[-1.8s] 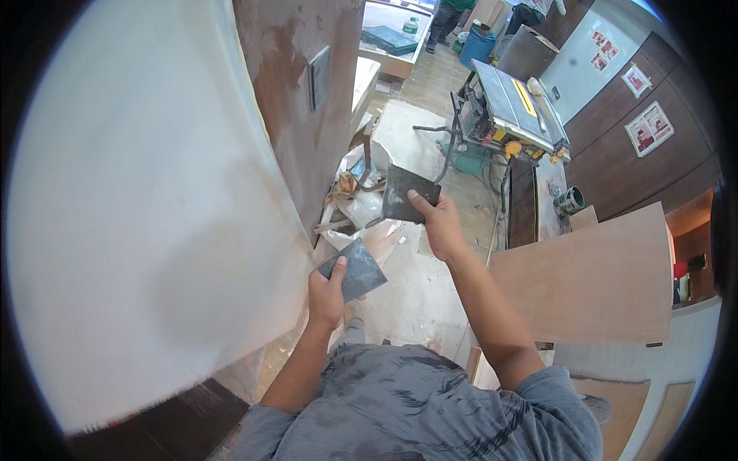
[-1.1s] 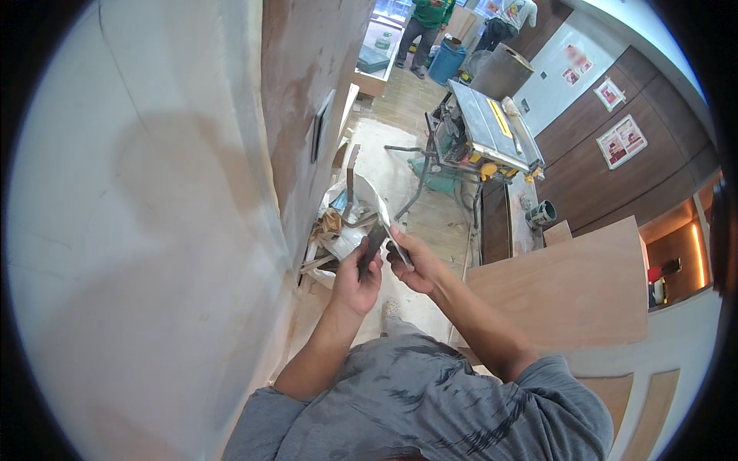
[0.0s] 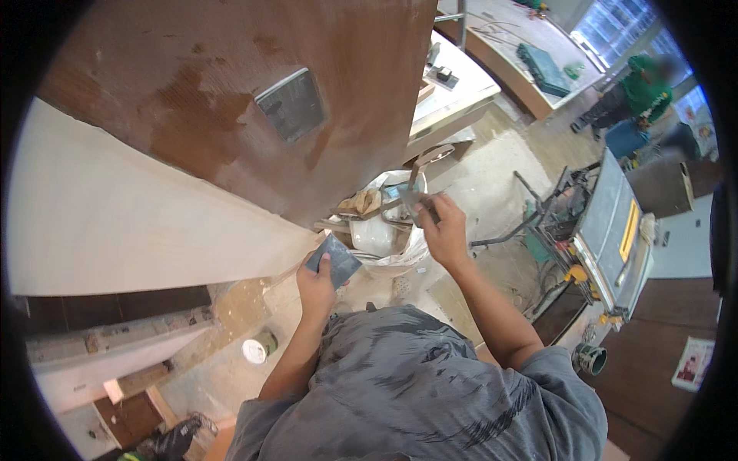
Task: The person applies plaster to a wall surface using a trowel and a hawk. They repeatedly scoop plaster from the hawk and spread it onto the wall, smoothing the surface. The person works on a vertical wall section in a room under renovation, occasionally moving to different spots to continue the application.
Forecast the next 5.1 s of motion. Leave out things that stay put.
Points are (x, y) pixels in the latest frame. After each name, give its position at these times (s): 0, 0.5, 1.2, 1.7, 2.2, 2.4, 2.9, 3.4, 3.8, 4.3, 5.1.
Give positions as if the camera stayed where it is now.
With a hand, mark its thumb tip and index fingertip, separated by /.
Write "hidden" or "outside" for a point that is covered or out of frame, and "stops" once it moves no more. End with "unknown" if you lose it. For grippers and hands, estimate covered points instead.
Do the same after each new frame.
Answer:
blue-gray metal scraper blade: (334, 260) (335, 292) (265, 367) (278, 333) (255, 356) (273, 358) (285, 359) (266, 356) (288, 382) (302, 387) (292, 403)
dark stained metal scraper blade: (417, 209) (381, 242) (287, 359) (282, 331) (276, 327) (289, 325) (304, 322) (318, 324) (304, 353) (321, 356) (316, 397)
left hand: (330, 254)/(333, 250) (328, 298)/(321, 280) (252, 369)/(258, 347) (270, 335)/(272, 317) (249, 358)/(252, 340) (263, 359)/(263, 342) (282, 361)/(274, 341) (267, 360)/(263, 342) (281, 388)/(282, 368) (290, 393)/(290, 374) (280, 408)/(276, 384)
right hand: (422, 207)/(421, 194) (393, 245)/(406, 224) (284, 365)/(265, 344) (288, 339)/(266, 319) (279, 338)/(267, 311) (288, 331)/(275, 316) (313, 329)/(295, 318) (317, 327)/(312, 302) (309, 357)/(283, 336) (330, 364)/(321, 340) (316, 401)/(293, 387)

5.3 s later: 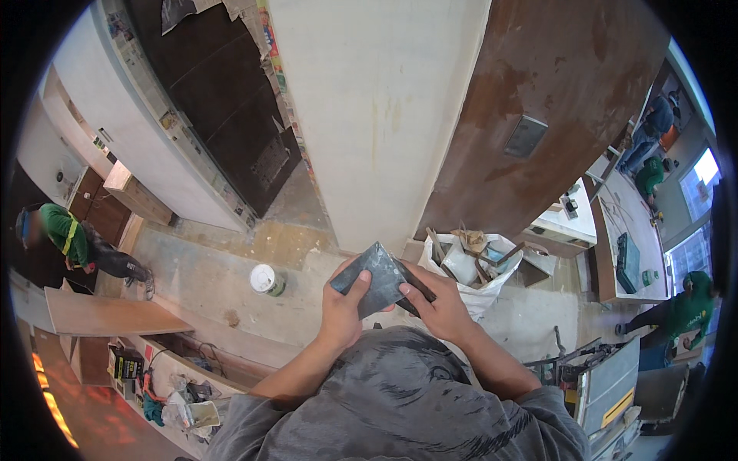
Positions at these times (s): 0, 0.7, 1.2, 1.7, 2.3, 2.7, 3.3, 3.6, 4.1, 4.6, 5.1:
blue-gray metal scraper blade: (370, 280) (376, 298) (368, 277) (310, 284) (243, 244) (306, 231) (352, 192) (361, 196) (343, 201) stops
dark stained metal scraper blade: (414, 288) (440, 273) (435, 279) (419, 236) (376, 178) (424, 112) (416, 90) (417, 96) (409, 94) stops
left hand: (368, 270)/(374, 257) (376, 282)/(387, 275) (361, 263)/(371, 258) (301, 272)/(308, 267) (234, 239)/(239, 236) (298, 216)/(304, 217) (349, 179)/(352, 183) (357, 181)/(359, 185) (340, 188)/(342, 190) stops
right hand: (405, 286)/(400, 261) (447, 258)/(431, 260) (439, 271)/(432, 265) (421, 235)/(418, 227) (378, 171)/(381, 165) (424, 111)/(429, 108) (416, 93)/(419, 76) (416, 96)/(419, 80) (413, 96)/(419, 81) (411, 95)/(421, 78) (412, 92)/(419, 74)

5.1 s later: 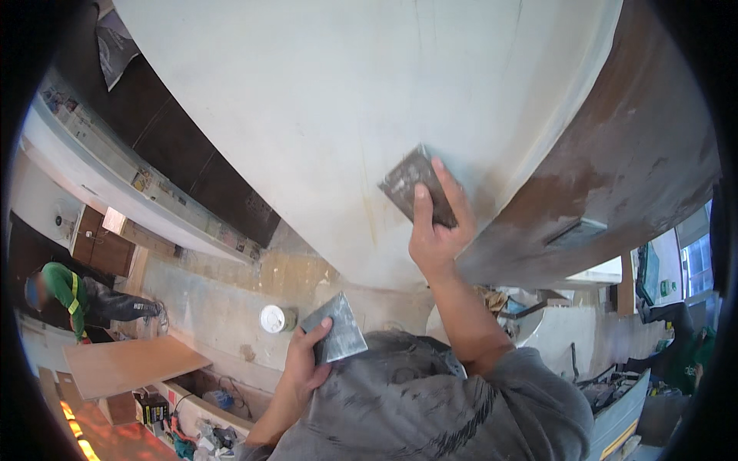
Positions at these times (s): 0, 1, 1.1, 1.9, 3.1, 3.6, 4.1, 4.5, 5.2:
dark stained metal scraper blade: (417, 187) (418, 190) (416, 187) (420, 182) (385, 187) (403, 181) (404, 183) (394, 185) (383, 163)
left hand: (330, 321)/(333, 310) (326, 317)/(330, 307) (326, 317)/(330, 307) (327, 318)/(328, 307) (339, 319)/(345, 308) (341, 317)/(348, 306) (338, 313)/(345, 302) (337, 318)/(345, 307) (333, 326)/(341, 315)
right hand: (422, 187)/(435, 159) (425, 191)/(434, 163) (424, 189)/(433, 161) (426, 186)/(435, 156) (396, 194)/(392, 162) (410, 189)/(407, 158) (414, 189)/(414, 156) (404, 185)/(400, 154) (392, 166)/(380, 132)

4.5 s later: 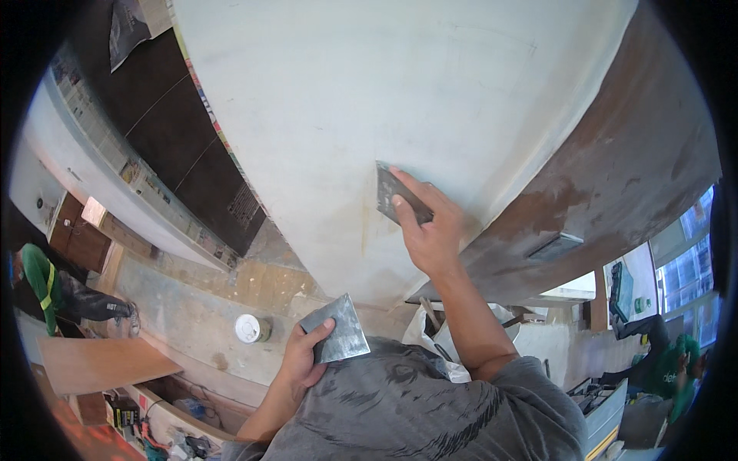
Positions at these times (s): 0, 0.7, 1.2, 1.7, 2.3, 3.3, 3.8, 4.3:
blue-gray metal scraper blade: (334, 330) (330, 337) (328, 334) (313, 337) (278, 342) (282, 329) (282, 329) (278, 322)
dark stained metal scraper blade: (399, 195) (393, 173) (443, 115) (428, 93) (455, 41) (434, 62) (435, 105) (316, 172)
left hand: (331, 321)/(337, 311) (326, 329)/(332, 319) (324, 326)/(330, 315) (310, 328)/(315, 317) (275, 334)/(279, 320) (280, 318)/(286, 304) (281, 318)/(287, 308) (269, 310)/(275, 295)
right hand: (408, 196)/(408, 167) (400, 177)/(394, 144) (450, 113)/(462, 78) (442, 94)/(460, 59) (471, 44)/(491, 16) (449, 65)/(462, 33) (439, 103)/(452, 67) (319, 159)/(318, 128)

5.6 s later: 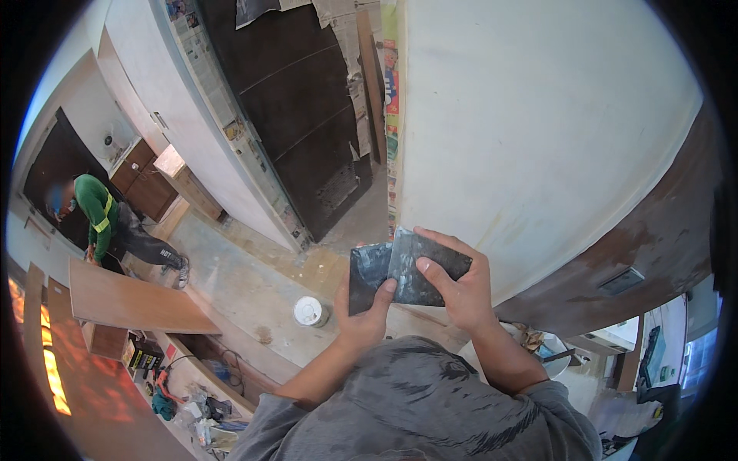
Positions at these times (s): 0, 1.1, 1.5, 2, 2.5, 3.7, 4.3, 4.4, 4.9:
blue-gray metal scraper blade: (372, 275) (368, 282) (374, 295) (389, 278) (406, 269) (419, 259) (417, 265) (418, 258) (404, 258)
dark stained metal scraper blade: (427, 269) (420, 274) (415, 289) (422, 294) (422, 302) (443, 289) (460, 253) (460, 256) (458, 268)
left hand: (391, 282)/(363, 246) (386, 285)/(370, 260) (395, 301)/(388, 270) (401, 302)/(390, 254) (409, 304)/(397, 257) (389, 250)/(413, 234) (394, 261)/(413, 256) (392, 257)/(411, 255) (388, 250)/(405, 249)
right hand: (422, 261)/(416, 234) (417, 266)/(415, 240) (416, 279)/(407, 256) (423, 287)/(414, 263) (424, 296)/(414, 272) (457, 300)/(442, 286) (463, 277)/(456, 249) (448, 290)/(439, 261) (460, 287)/(461, 262)

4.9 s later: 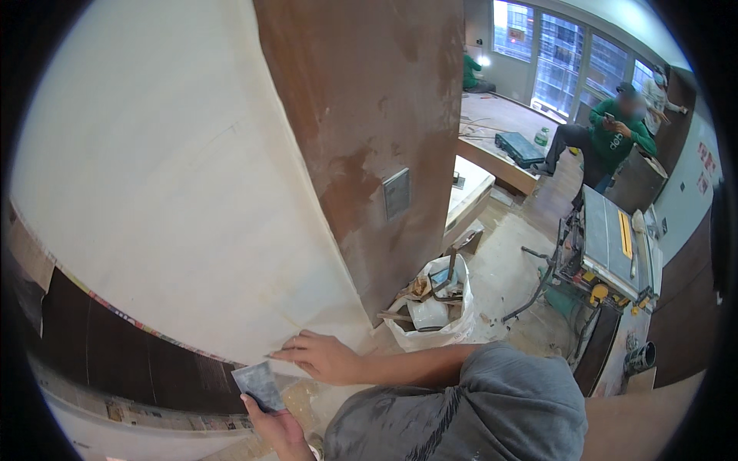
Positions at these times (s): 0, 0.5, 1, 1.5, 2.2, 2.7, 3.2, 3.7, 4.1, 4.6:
blue-gray metal scraper blade: (258, 386) (283, 395) (303, 392) (296, 399) (278, 401) (277, 404) (266, 406) (258, 401) (277, 404) (281, 410)
dark stained metal scraper blade: (280, 357) (290, 346) (300, 333) (309, 366) (297, 363) (289, 373) (279, 372) (275, 379) (277, 392) (272, 391)
left hand: (243, 395)/(253, 380) (280, 384)/(292, 379) (286, 377)/(309, 386) (291, 382)/(303, 388) (286, 395)/(274, 382) (287, 393)/(267, 381) (276, 392)/(257, 384) (274, 396)/(260, 386) (287, 402)/(279, 386) (284, 401)/(280, 393)
right hand: (299, 363)/(276, 353) (304, 378)/(278, 366) (293, 317)/(288, 326) (297, 360)/(288, 359) (288, 364)/(281, 356) (280, 373)/(265, 362) (269, 372)/(255, 360) (265, 378)/(251, 366) (269, 390)/(254, 386) (264, 391)/(250, 386)

